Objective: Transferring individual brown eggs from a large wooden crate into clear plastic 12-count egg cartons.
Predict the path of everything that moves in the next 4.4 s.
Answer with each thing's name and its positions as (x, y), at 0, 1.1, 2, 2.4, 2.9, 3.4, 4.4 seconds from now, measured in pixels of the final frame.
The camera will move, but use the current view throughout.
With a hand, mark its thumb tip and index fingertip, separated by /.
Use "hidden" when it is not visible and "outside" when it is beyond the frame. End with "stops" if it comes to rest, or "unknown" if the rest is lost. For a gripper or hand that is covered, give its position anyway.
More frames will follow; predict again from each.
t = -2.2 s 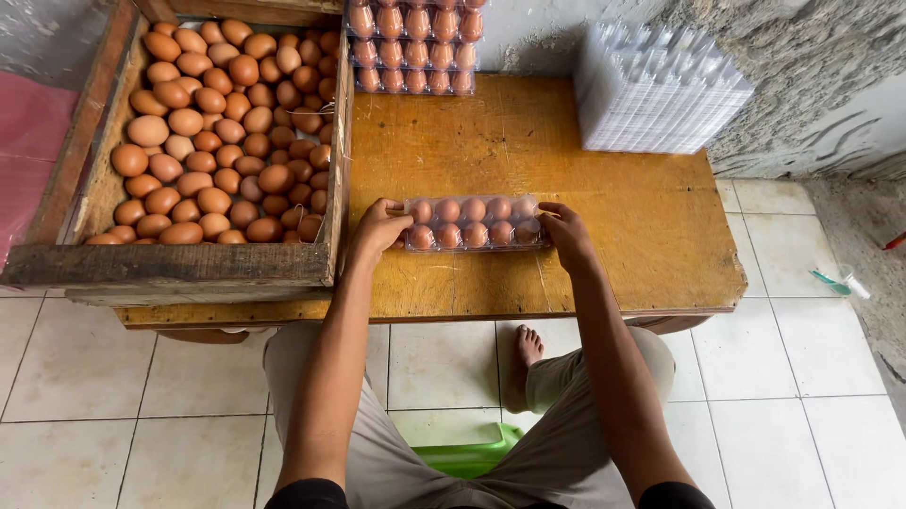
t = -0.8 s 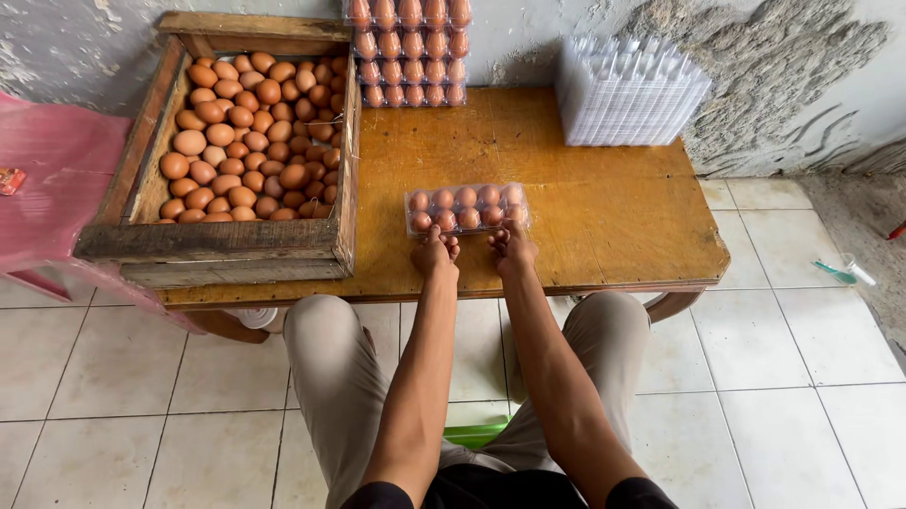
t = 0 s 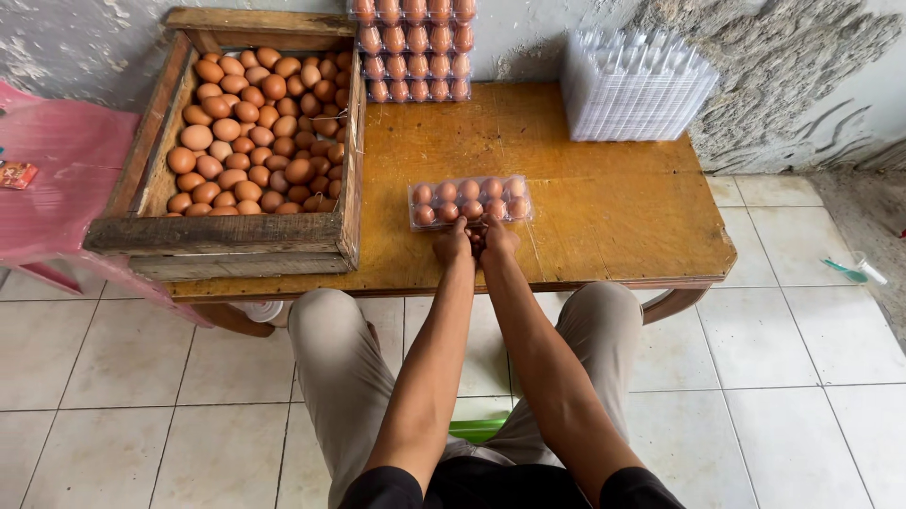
clear plastic carton full of eggs: (469, 202) (464, 242) (500, 118) (506, 108) (511, 101) (513, 94) (505, 64)
left hand: (465, 220)/(468, 229) (465, 263)/(459, 277) (449, 225)/(456, 225) (449, 224)/(456, 223) (446, 225)/(455, 224) (444, 222)/(454, 221) (442, 217)/(452, 218)
right hand: (494, 200)/(490, 216) (465, 245)/(462, 264) (500, 110)/(498, 137) (508, 102)/(505, 127) (513, 94)/(509, 119) (516, 87)/(508, 111) (510, 60)/(497, 89)

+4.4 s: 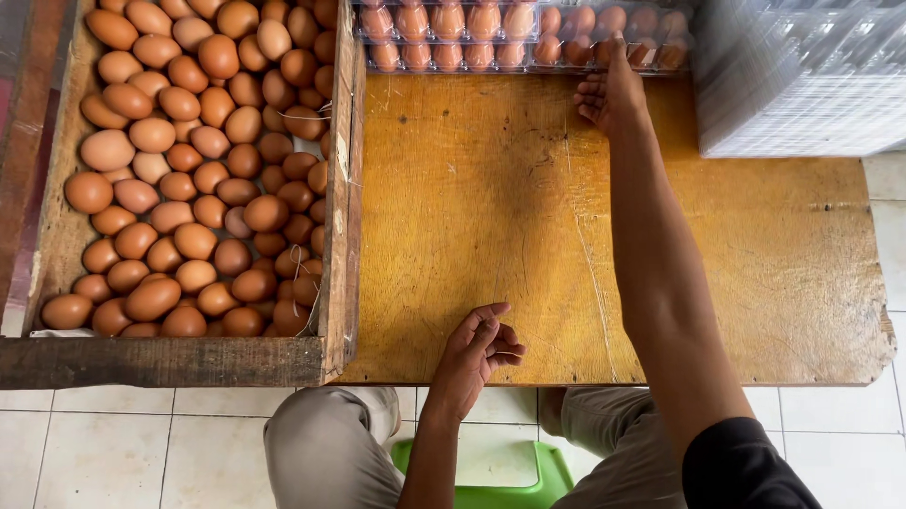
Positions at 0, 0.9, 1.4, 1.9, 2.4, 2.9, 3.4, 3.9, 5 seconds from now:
open clear plastic egg carton: hidden hidden (852, 7) outside (539, 249) (531, 255) (527, 249) stops
left hand: (493, 320)/(506, 308) (492, 330)/(504, 316) (493, 329)/(505, 313) (494, 332)/(504, 317) (470, 366)/(440, 320) (465, 367)/(440, 322) (462, 365)/(432, 320) (274, 239)/(265, 217) (473, 263)/(510, 270)
right hand: (620, 32)/(586, 74) outside (884, 22)/outside outside (524, 314)/(555, 307) (520, 351)/(544, 306) (519, 351)/(537, 303) (534, 350)/(553, 304) (497, 323)/(498, 267)

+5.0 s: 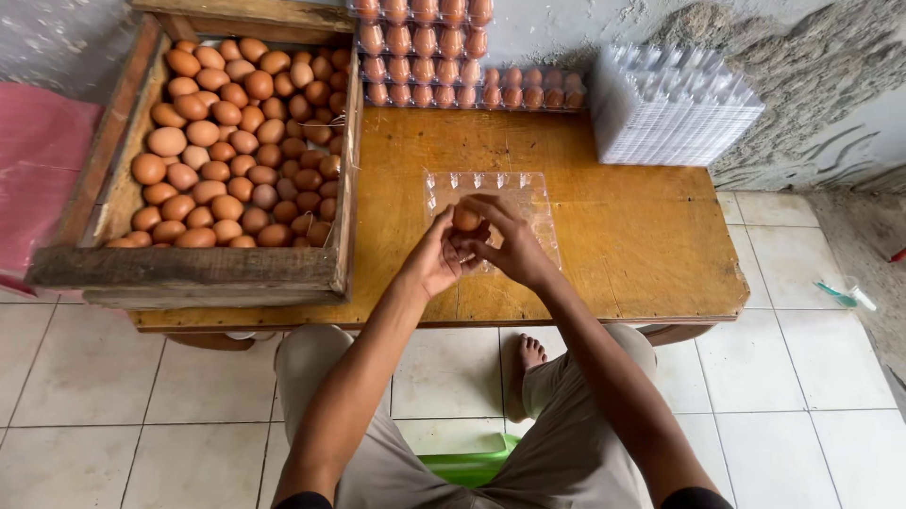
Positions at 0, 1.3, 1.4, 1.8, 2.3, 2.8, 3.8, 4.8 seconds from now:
brown egg: (466, 218) (488, 233) stops
brown egg: (190, 107) (190, 107) (190, 107) (190, 107) (190, 107) (183, 108) (477, 207) (541, 234)
left hand: (448, 201)/(474, 218) (451, 224)/(456, 215) (447, 222)/(454, 213) (337, 164)/(340, 152) (300, 175)/(293, 164) (205, 129)/(183, 100) (462, 191)/(484, 206) (440, 188)/(448, 186)
right hand: (466, 242)/(465, 196) (488, 244)/(485, 217) (489, 243)/(485, 217) (490, 242)/(489, 213) (492, 234)/(494, 212) (493, 232)/(493, 206) (485, 231)/(493, 193) (537, 239)/(536, 220)

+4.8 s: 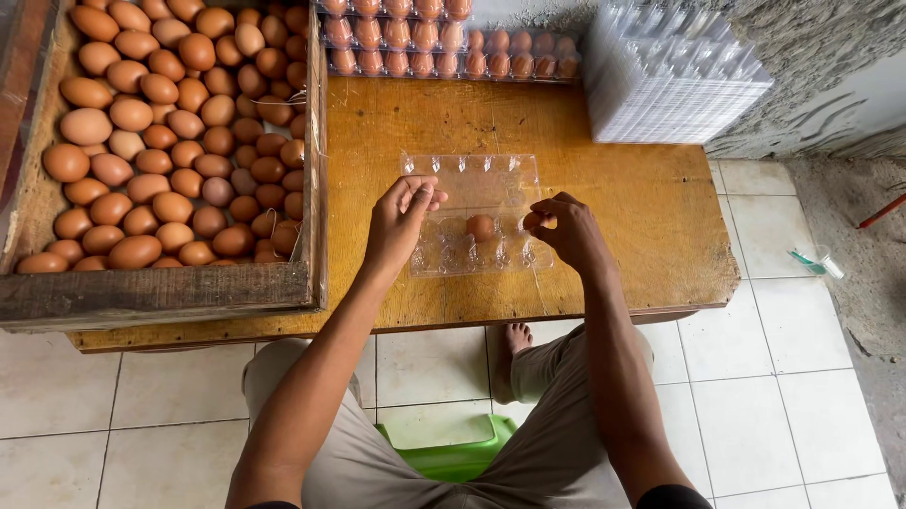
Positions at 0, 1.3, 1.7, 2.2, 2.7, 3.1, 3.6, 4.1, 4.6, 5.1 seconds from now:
pale brown egg: (85, 126) hidden hidden (100, 81) (450, 168) (462, 207) (482, 223) (490, 237) (486, 234) (479, 226)
left hand: (428, 184)/(436, 179) (104, 109)/(93, 93) (87, 127)/(62, 90) (105, 93)/(90, 62) (439, 167)/(436, 136) (456, 213)/(450, 182) (471, 229)/(476, 196) (487, 235)/(495, 203) (476, 233)/(488, 201) (467, 226)/(477, 200)
right hand: (534, 232)/(532, 210) (526, 208)/(525, 194) (527, 204)/(527, 191) (531, 200)/(532, 182) (531, 192)/(531, 167) (481, 229)/(476, 193) (481, 228)/(473, 208) (501, 203)/(488, 216) (500, 212)/(487, 206) (480, 239)/(475, 207)

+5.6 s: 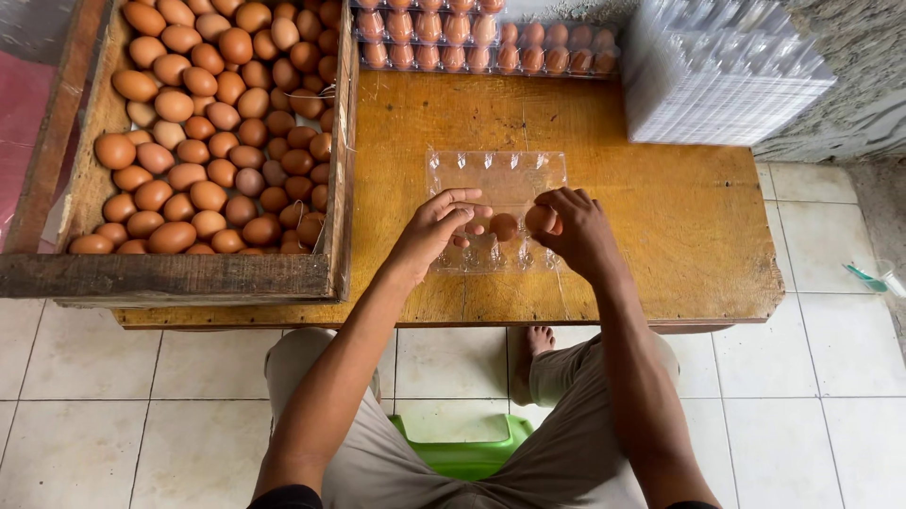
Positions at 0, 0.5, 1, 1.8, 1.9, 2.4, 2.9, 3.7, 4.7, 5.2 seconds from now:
brown egg: (115, 151) (115, 151) (115, 151) (125, 119) (123, 97) (456, 229) (446, 225) stops
left hand: (473, 212)/(479, 193) (463, 203)/(471, 198) (215, 103)/(211, 99) (151, 136)/(113, 106) (142, 100)/(127, 94) (455, 211)/(465, 223) (413, 209)/(416, 209) (426, 223)/(417, 202) (345, 160)/(340, 132) (199, 113)/(173, 87)
right hand: (537, 235)/(539, 202) (533, 242)/(526, 205) (492, 283)/(487, 250) (492, 271)/(488, 245) (495, 260)/(493, 236) (470, 256)/(475, 213) (438, 243)/(441, 212) (448, 246)/(448, 211) (488, 242)/(491, 212) (511, 219)/(514, 191)

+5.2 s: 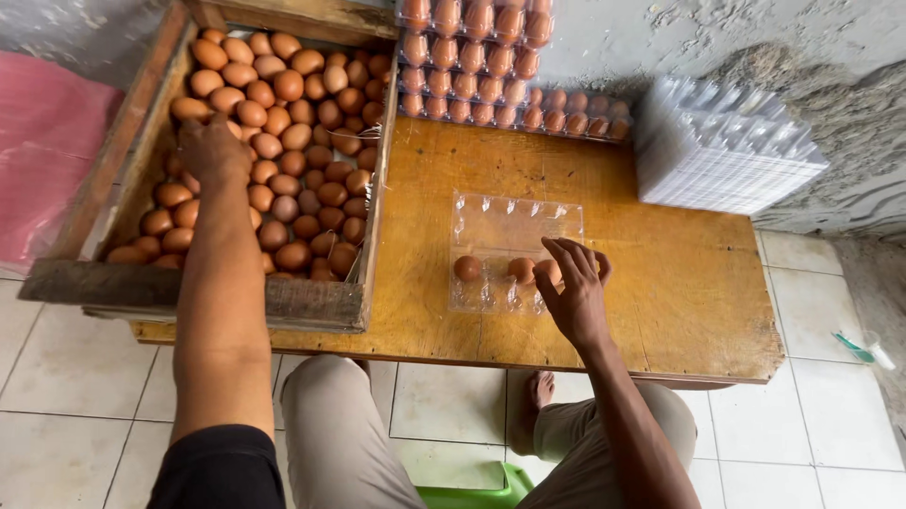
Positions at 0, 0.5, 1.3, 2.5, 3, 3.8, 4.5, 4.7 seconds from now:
brown egg: (226, 129) (247, 82) (534, 264) (577, 301) stops
brown egg: (191, 109) (191, 109) (191, 109) (191, 109) (191, 109) (181, 111) (357, 113) (472, 199)
left hand: (246, 141)/(226, 117) (259, 96)/(250, 85) (526, 266)/(530, 236) (496, 229)/(495, 219) (463, 200)/(466, 181) (182, 113)/(184, 102) (338, 101)/(358, 112) (448, 189)/(477, 193)
right hand: (539, 267)/(544, 241) (542, 268)/(548, 242) (535, 282)/(542, 242) (568, 312)/(588, 294) (569, 307)/(586, 291) (569, 288)/(575, 291) (597, 258)/(609, 256) (593, 253)/(600, 243)

